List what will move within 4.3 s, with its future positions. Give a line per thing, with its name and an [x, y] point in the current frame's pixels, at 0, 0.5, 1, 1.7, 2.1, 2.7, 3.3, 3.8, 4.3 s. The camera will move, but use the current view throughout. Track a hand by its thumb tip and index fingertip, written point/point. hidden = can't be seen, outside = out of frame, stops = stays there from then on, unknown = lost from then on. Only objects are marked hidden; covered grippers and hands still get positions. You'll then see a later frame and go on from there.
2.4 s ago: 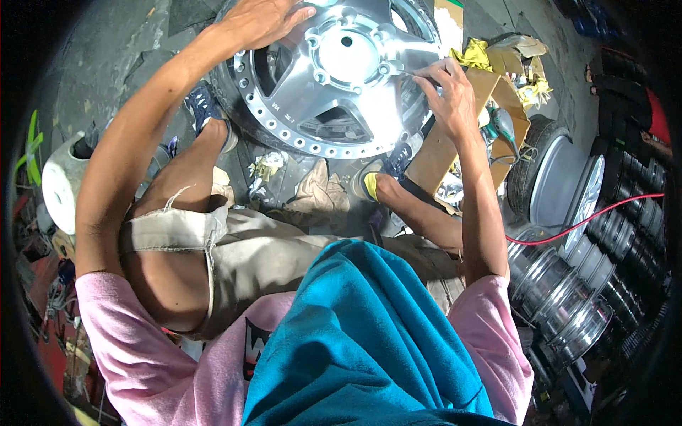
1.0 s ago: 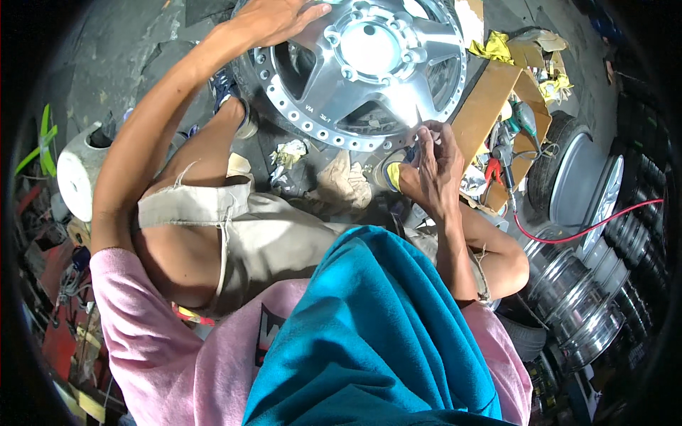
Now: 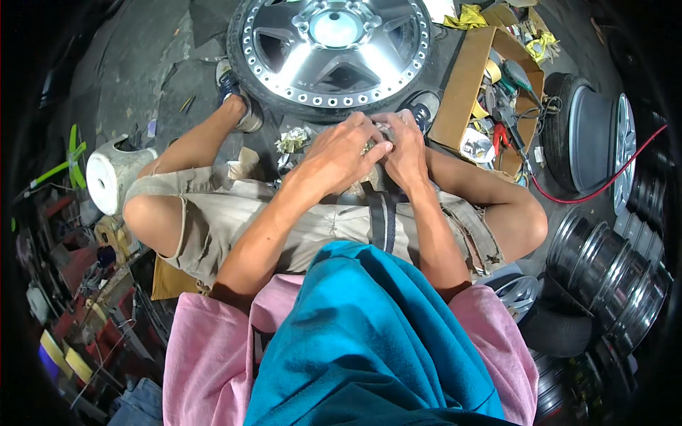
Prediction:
small thin metal blade: [380, 127] [384, 122] [388, 123] [396, 106] [375, 96] [371, 100] [368, 105] [360, 91] hidden
left hand: [386, 150]/[376, 142] [387, 150]/[375, 144] [391, 149]/[380, 141] [401, 140]/[388, 137] [406, 145]/[392, 144] [403, 150]/[392, 141] [396, 156]/[387, 143] [396, 154]/[386, 141] [396, 155]/[390, 136]
right hand: [380, 138]/[377, 119] [383, 127]/[384, 113] [386, 125]/[389, 113] [397, 108]/[392, 97] [394, 97]/[389, 87] [380, 83]/[367, 80] [388, 122]/[381, 111] [379, 90]/[367, 80] [361, 83]/[352, 81]

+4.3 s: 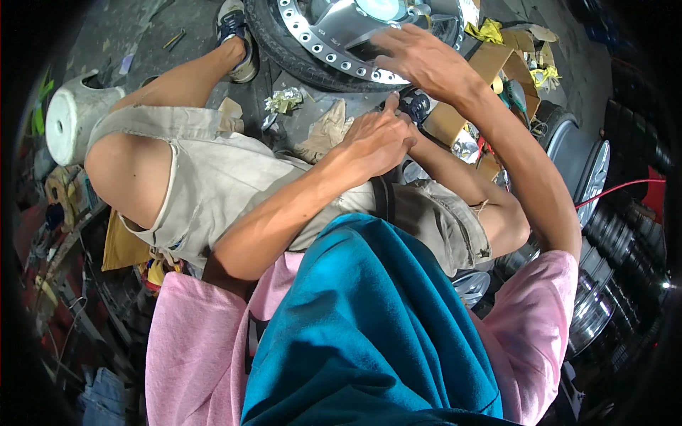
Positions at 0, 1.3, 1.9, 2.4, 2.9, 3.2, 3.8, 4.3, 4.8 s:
small thin metal blade: hidden [374, 80] [374, 83] [376, 73] [375, 64] [370, 59] [357, 45] [362, 64] [350, 57]
left hand: [410, 141]/[405, 121] [377, 123]/[366, 115] [383, 132]/[372, 123] [388, 130]/[377, 115] [395, 127]/[386, 112] [398, 127]/[393, 109] [400, 121]/[392, 100] [397, 122]/[388, 105] [396, 114]/[385, 95]
right hand: [399, 63]/[389, 57] [387, 95]/[388, 81] [384, 96]/[383, 84] [395, 90]/[391, 75] [401, 73]/[386, 58] [397, 64]/[387, 56] [383, 59]/[372, 52] [381, 68]/[378, 58] [368, 50]/[356, 44]

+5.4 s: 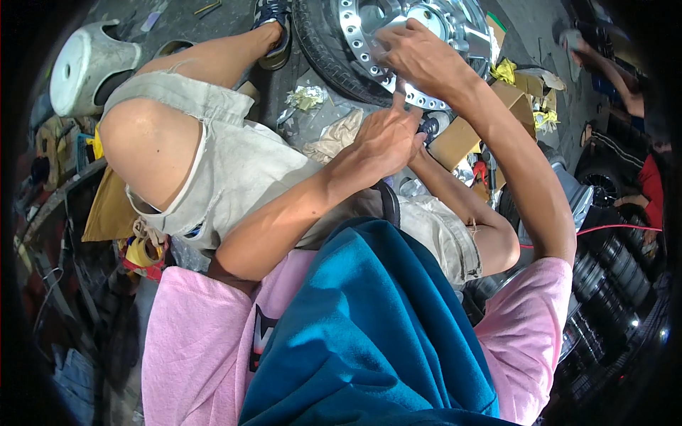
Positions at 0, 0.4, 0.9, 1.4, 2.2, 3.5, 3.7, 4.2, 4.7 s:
small thin metal blade: [401, 79] [408, 82] [398, 90] [396, 97] [434, 107] [456, 99] [452, 99] [442, 100] [428, 111]
left hand: [421, 137]/[416, 118] [411, 149]/[401, 132] [408, 156]/[400, 134] [402, 158]/[394, 135] [397, 9]/[383, 24] [395, 91]/[395, 64] [406, 93]/[407, 61] [421, 76]/[412, 42] [418, 128]/[404, 121]
right hand: [400, 67]/[393, 60] [423, 90]/[421, 78] [410, 101]/[413, 95] [403, 105]/[406, 99] [432, 116]/[424, 116] [458, 108]/[446, 104] [452, 107]/[441, 105] [442, 109]/[435, 109] [434, 122]/[436, 118]

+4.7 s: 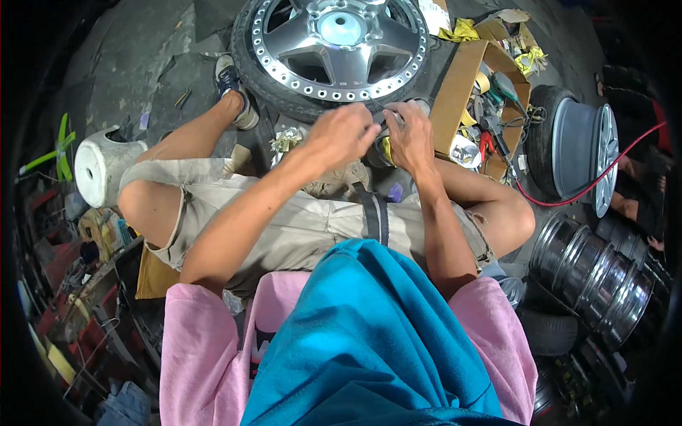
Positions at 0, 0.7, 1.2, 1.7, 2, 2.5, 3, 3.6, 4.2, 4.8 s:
small thin metal blade: [378, 105] [370, 102] [368, 106] [366, 104] [381, 105] [378, 100] [369, 85] [451, 90] hidden hidden
left hand: [370, 125]/[360, 125] [376, 147]/[366, 145] [368, 146]/[363, 142] [367, 148]/[364, 141] [376, 152]/[370, 144] [377, 152]/[370, 146] [375, 146]/[369, 139] [424, 100]/[420, 100] [424, 24]/[433, 17] [341, 81]/[344, 77]
right hand: [388, 113]/[391, 108] [380, 115]/[381, 111] [373, 116]/[375, 116] [370, 114]/[369, 115] [390, 113]/[391, 107] [390, 110]/[391, 100] [391, 92]/[386, 83] [458, 108]/[461, 92] [549, 93]/[555, 74] [454, 92]/[458, 81]

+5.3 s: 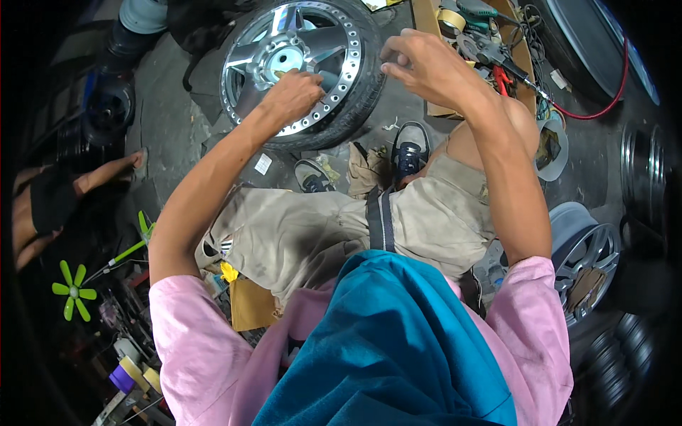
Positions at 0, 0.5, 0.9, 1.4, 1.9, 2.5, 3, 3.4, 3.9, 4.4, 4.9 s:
scrap of masking tape: hidden hidden hidden hidden hidden hidden [313, 131] [315, 86] hidden hidden hidden
left hand: [314, 98]/[313, 98] [315, 99]/[314, 99] [313, 108]/[315, 103] [302, 112]/[297, 108] [307, 111]/[308, 107] [309, 124]/[304, 122] [315, 95]/[309, 97] [304, 68]/[308, 76] [173, 91]/[176, 86] [155, 102]/[160, 96] [149, 105]/[155, 99]
right hand: [386, 67]/[390, 56] [389, 67]/[392, 57] [392, 69]/[396, 60] [390, 71]/[393, 62] [386, 72]/[389, 61] [389, 73]/[391, 63] [361, 100]/[359, 82] [315, 100]/[314, 77] [346, 108]/[342, 98] [350, 103]/[341, 95] [339, 93]/[326, 92]

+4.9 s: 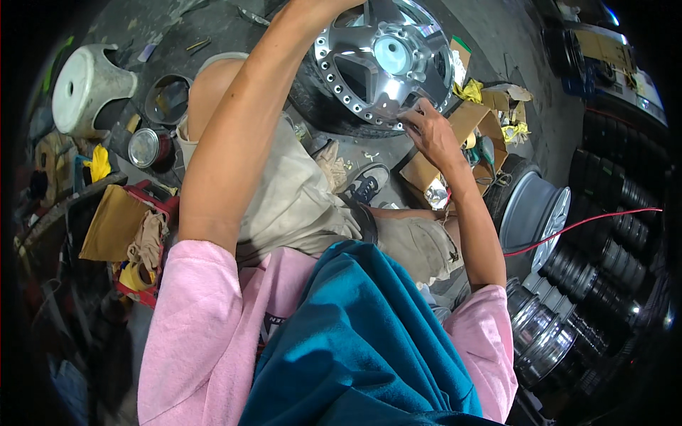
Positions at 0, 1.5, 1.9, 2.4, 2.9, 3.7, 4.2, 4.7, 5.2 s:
small thin metal blade: [392, 119] [381, 109] [383, 109] [373, 106] [372, 116] [374, 103] [374, 114] [373, 125] [361, 125]
right hand: [409, 127]/[404, 117] [396, 118]/[391, 106] [398, 111]/[393, 104] [393, 109]/[387, 103] [384, 122]/[387, 113] [390, 105]/[386, 94] [368, 89]/[366, 89] [378, 131]/[380, 133] [367, 137]/[369, 137]

